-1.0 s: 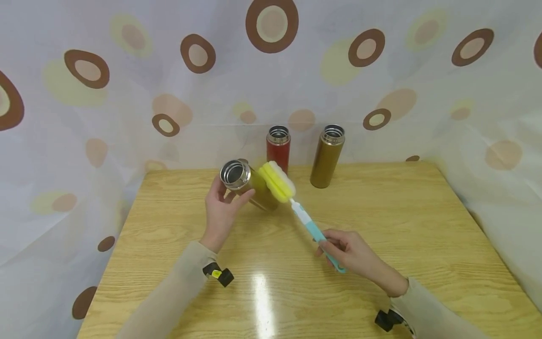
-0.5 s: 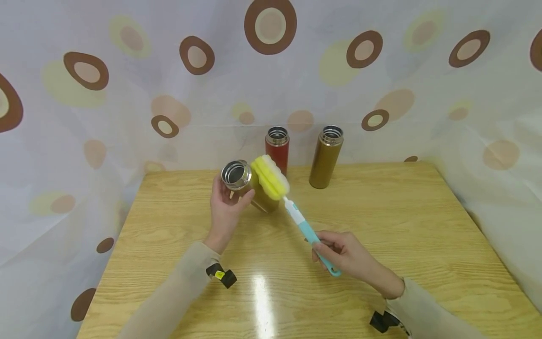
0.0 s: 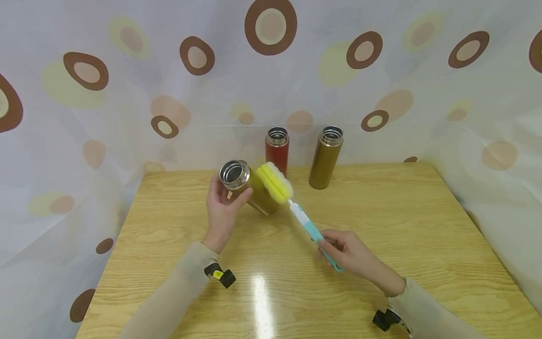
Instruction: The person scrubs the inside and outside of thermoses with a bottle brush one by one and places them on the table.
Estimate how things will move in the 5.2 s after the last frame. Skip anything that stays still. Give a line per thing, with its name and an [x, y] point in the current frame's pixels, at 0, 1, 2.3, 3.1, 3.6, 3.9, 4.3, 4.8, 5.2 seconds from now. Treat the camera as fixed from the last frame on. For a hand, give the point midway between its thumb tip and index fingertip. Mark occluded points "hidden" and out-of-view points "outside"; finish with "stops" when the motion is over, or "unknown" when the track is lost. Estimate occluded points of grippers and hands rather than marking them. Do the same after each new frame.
gold thermos: [252, 187] [242, 186] [238, 187] [241, 187] [242, 188] [236, 186] [243, 188] [245, 188] [239, 186]
bottle brush with yellow sponge and teal handle: [301, 216] [316, 216] [322, 212] [316, 221] [321, 216] stops
left hand: [249, 179] [231, 176] [231, 175] [234, 175] [235, 177] [228, 176] [235, 177] [238, 177] [232, 175]
right hand: [320, 242] [339, 235] [347, 218] [346, 224] [347, 220] [349, 220] [348, 219] [351, 216] [353, 219]

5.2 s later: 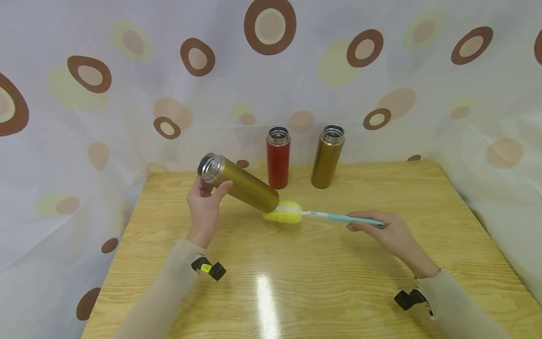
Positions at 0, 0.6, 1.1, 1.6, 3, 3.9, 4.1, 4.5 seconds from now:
gold thermos: [240, 186] [237, 183] [244, 186] [242, 186] [219, 185] [185, 171] [181, 170] [177, 170]
bottle brush with yellow sponge and teal handle: [326, 216] [320, 218] [322, 213] [328, 209] [337, 207] [342, 214] stops
left hand: [233, 174] [231, 172] [237, 175] [235, 175] [216, 173] [186, 156] [182, 154] [177, 154]
right hand: [355, 219] [350, 220] [346, 218] [354, 214] [373, 206] [378, 201] stops

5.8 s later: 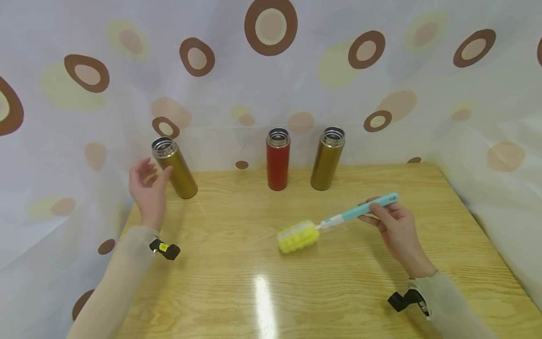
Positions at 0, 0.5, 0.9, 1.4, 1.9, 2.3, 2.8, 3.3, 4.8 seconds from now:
bottle brush with yellow sponge and teal handle: [338, 219] [340, 219] [344, 219] [345, 219] [349, 218] [354, 210] [358, 204] [359, 205] [363, 204]
red thermos: [278, 160] [278, 160] [278, 160] [278, 160] [278, 160] [278, 160] [278, 160] [278, 160] [277, 197]
left hand: [172, 163] [203, 184] [236, 197] [260, 202] [265, 185] [270, 166] [276, 156] [284, 152] [286, 188]
right hand: [373, 203] [376, 203] [378, 203] [381, 204] [384, 202] [389, 194] [392, 188] [393, 189] [399, 188]

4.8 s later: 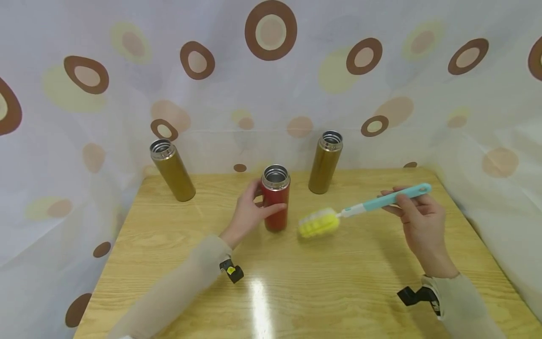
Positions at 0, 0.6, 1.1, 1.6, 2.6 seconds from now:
bottle brush with yellow sponge and teal handle: [361, 207] [377, 186] [380, 162] [361, 153] [337, 150]
red thermos: [275, 200] [280, 211] stops
left hand: [284, 191] [288, 203] [289, 199] stops
right hand: [396, 191] [422, 173] [434, 147] [412, 132] [376, 121]

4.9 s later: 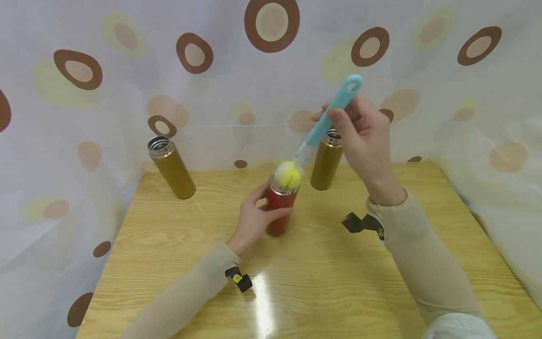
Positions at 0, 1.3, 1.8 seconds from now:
bottle brush with yellow sponge and teal handle: [308, 148] [319, 155] [318, 160]
red thermos: [279, 205] [272, 197] [271, 198]
right hand: [329, 114] [348, 129] [346, 138]

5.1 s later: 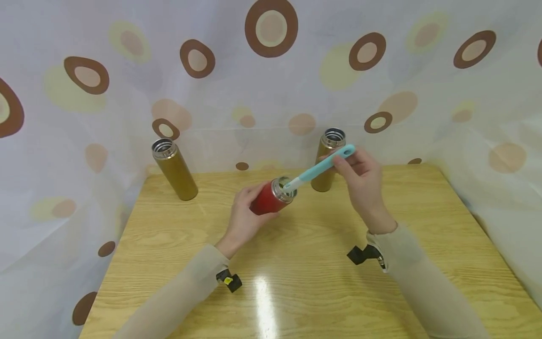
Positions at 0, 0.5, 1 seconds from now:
bottle brush with yellow sponge and teal handle: [301, 179] [291, 190] [303, 182]
right hand: [335, 158] [320, 171] [339, 158]

